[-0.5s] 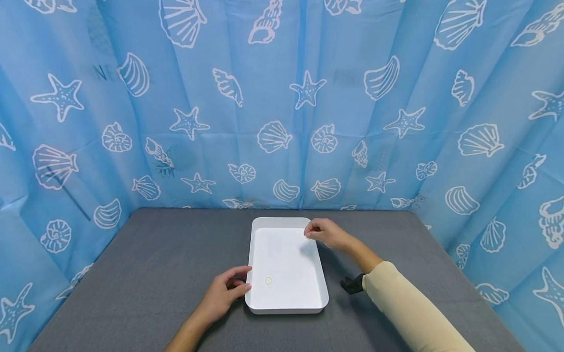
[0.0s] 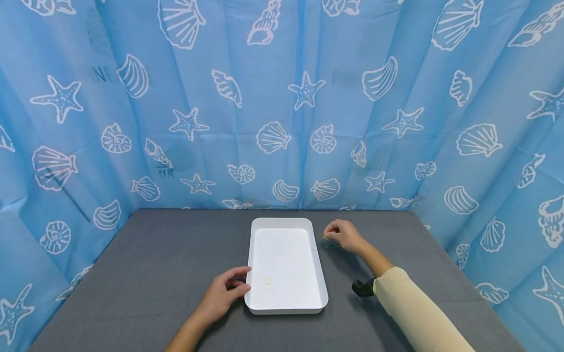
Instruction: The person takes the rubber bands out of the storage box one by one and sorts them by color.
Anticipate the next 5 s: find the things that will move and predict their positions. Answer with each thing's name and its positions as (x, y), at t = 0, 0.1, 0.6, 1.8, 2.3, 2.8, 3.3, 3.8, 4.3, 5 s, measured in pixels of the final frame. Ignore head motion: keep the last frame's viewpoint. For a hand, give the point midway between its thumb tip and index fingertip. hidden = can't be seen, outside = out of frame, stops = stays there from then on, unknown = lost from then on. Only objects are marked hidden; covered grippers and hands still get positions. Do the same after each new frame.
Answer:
yellow rubber band: (324, 238) (328, 238) (340, 242) (344, 243) stops
right hand: (331, 235) (334, 236) (346, 240) (352, 239) (340, 231) (317, 232) (300, 238) (284, 253) (274, 266) (273, 279)

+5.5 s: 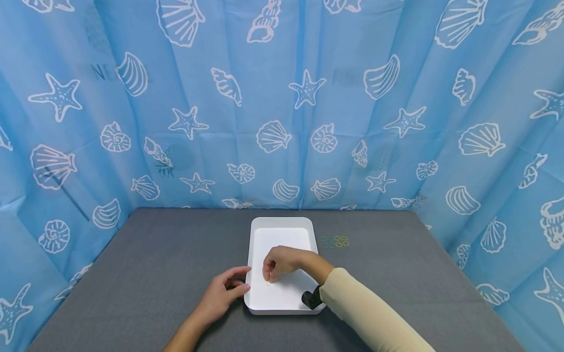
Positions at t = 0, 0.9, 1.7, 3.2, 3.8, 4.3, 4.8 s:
yellow rubber band: (268, 282) (275, 262) (297, 234) (338, 239) (346, 239) (348, 239) hidden
right hand: (275, 280) (281, 260) (302, 231) (344, 234) (352, 235) (354, 237) unknown

